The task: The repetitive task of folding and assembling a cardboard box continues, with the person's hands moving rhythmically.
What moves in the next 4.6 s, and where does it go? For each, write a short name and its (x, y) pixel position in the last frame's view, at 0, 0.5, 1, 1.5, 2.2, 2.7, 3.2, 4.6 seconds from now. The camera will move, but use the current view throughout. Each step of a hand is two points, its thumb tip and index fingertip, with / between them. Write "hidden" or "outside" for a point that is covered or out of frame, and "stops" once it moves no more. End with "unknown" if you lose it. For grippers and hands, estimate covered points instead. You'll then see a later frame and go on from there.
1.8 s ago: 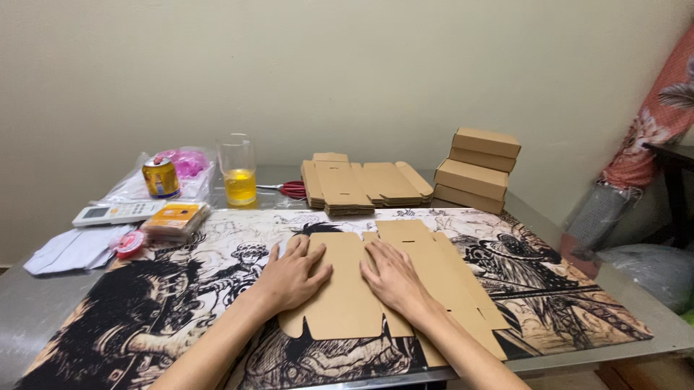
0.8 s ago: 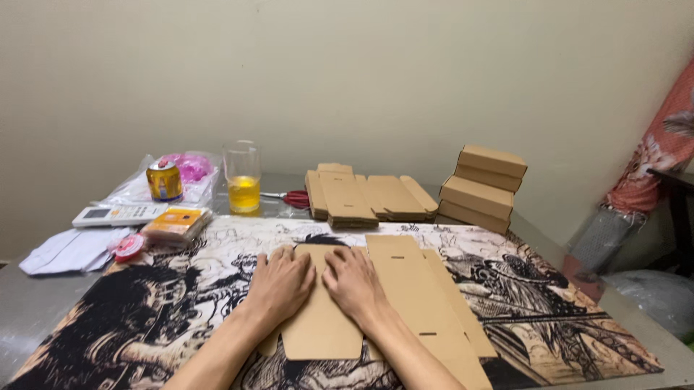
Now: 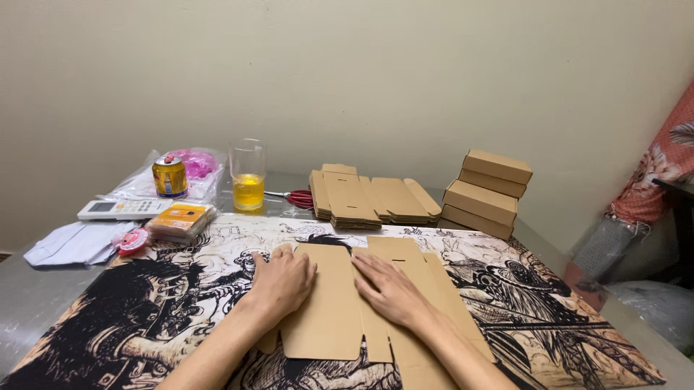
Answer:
flat brown cardboard box blank: (367, 299) (344, 299) (342, 300) (335, 298) (330, 309) stops
left hand: (314, 266)/(301, 266) (338, 271)/(343, 254) (344, 278)/(341, 261) (343, 272)/(348, 260) (357, 276)/(347, 276) (364, 272)/(355, 252) (366, 278)/(360, 264) (369, 275)/(359, 262)
right hand: (354, 281)/(351, 256) (349, 271)/(342, 253) (352, 271)/(349, 256) (356, 269)/(351, 254) (360, 267)/(359, 266) (369, 266)/(372, 250) (365, 264)/(371, 247) (395, 268)/(400, 270)

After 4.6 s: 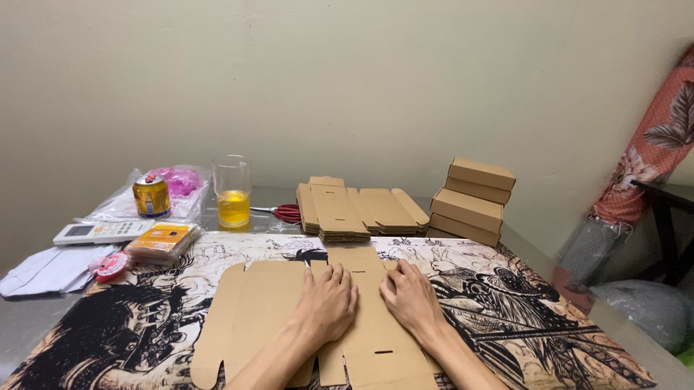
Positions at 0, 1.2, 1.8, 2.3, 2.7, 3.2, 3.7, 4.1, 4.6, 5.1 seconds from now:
flat brown cardboard box blank: (319, 321) (320, 318) (321, 314) (325, 313) (331, 313) (331, 311) (372, 310) stops
left hand: (358, 289)/(347, 276) (373, 307)/(357, 285) (373, 344)/(358, 300) (376, 343)/(356, 302) (394, 377)/(366, 340) (365, 376)/(374, 344) (327, 365)/(325, 319) (316, 365)/(312, 314) (319, 366)/(311, 320) (296, 334)/(296, 299)
right hand: (384, 281)/(388, 282) (390, 310)/(387, 285) (403, 334)/(400, 303) (434, 356)/(425, 331) (439, 355)/(430, 337) (421, 359)/(423, 342) (459, 362)/(450, 341) (403, 346)/(399, 317) (348, 297)/(356, 275) (303, 295)/(311, 271)

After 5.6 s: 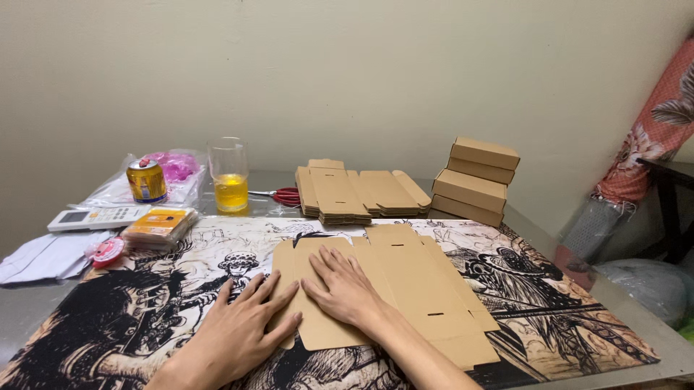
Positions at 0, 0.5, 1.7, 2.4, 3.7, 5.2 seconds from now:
flat brown cardboard box blank: (375, 290) (369, 291) (351, 227) (349, 241) (352, 186) (360, 211)
left hand: (299, 320)/(299, 282) (290, 316)/(290, 286) (240, 251)/(228, 200) (264, 262)/(259, 226) (235, 224)/(208, 151) (294, 268)/(295, 255)
right hand: (303, 283)/(311, 256) (429, 289)/(422, 265) (483, 284)/(461, 260) (460, 292)/(471, 274) (492, 238)/(483, 243) (430, 280)/(425, 284)

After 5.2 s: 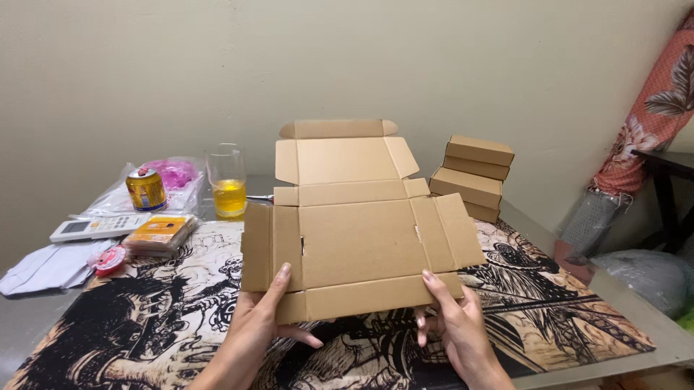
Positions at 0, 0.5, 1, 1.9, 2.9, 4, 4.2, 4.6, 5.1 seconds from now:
left hand: (289, 270)/(290, 257) (284, 265)/(289, 262) (292, 270)/(309, 273) (320, 300)/(308, 252) (326, 294)/(318, 279) (319, 288)/(326, 287) (320, 289)/(325, 286) (323, 290)/(325, 285) (329, 295)/(331, 283)
right hand: (424, 277)/(419, 280) (421, 275)/(420, 299) (424, 273)/(435, 315) (416, 277)/(408, 291) (419, 277)/(419, 289) (420, 279)/(420, 287) (421, 279)/(422, 290) (421, 279)/(420, 279) (412, 288)/(411, 304)

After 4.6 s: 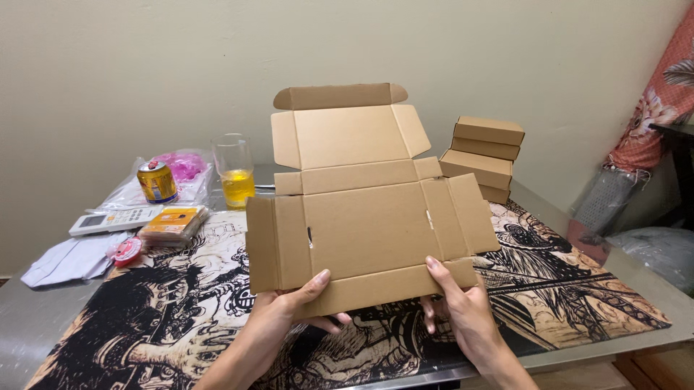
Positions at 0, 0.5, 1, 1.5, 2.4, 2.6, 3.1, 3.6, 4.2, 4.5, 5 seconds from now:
flat brown cardboard box blank: (361, 192) (367, 205) (387, 199) (389, 198) (378, 202) (377, 189) (392, 186) (383, 204) (387, 202) (369, 192) (348, 197)
left hand: (329, 275)/(332, 270) (335, 280)/(337, 268) (329, 274)/(334, 272) (328, 274)/(322, 268) (337, 289)/(331, 269) (338, 290)/(332, 282) (339, 291)/(350, 286) (353, 307)/(360, 308) (334, 287)/(328, 300) (343, 297)/(327, 311) (334, 286)/(340, 302)
right hand: (428, 262)/(427, 262) (420, 270)/(418, 287) (438, 263)/(441, 275) (427, 269)/(430, 288) (384, 289)/(385, 314) (376, 291)/(384, 329) (418, 263)/(420, 276) (397, 287)/(404, 312) (396, 298)/(408, 325) (405, 286)/(408, 279) (411, 275)/(402, 269)

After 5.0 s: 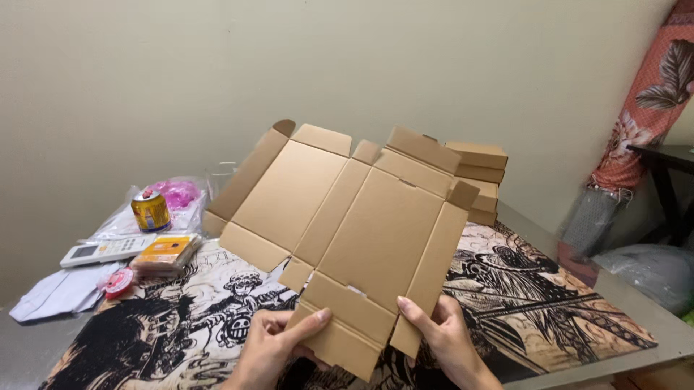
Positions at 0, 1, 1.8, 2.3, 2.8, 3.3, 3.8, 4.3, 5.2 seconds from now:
flat brown cardboard box blank: (338, 225) (308, 243) (328, 223) (369, 217) (381, 234) (377, 237) (357, 228) (364, 244) (367, 240)
left hand: (326, 315)/(331, 330) (325, 310)/(315, 295) (303, 289)/(299, 289) (315, 301)/(319, 300) (329, 319)/(335, 321) (334, 319)/(331, 307) (331, 317)/(326, 305) (344, 330)/(323, 302) (349, 339)/(326, 302)
right hand: (401, 302)/(392, 295) (376, 330)/(375, 325) (419, 287)/(413, 279) (470, 262)/(469, 257) (487, 254)/(485, 252) (487, 254)/(489, 253) (467, 262)/(467, 260) (457, 262)/(462, 262) (417, 281)/(414, 290)

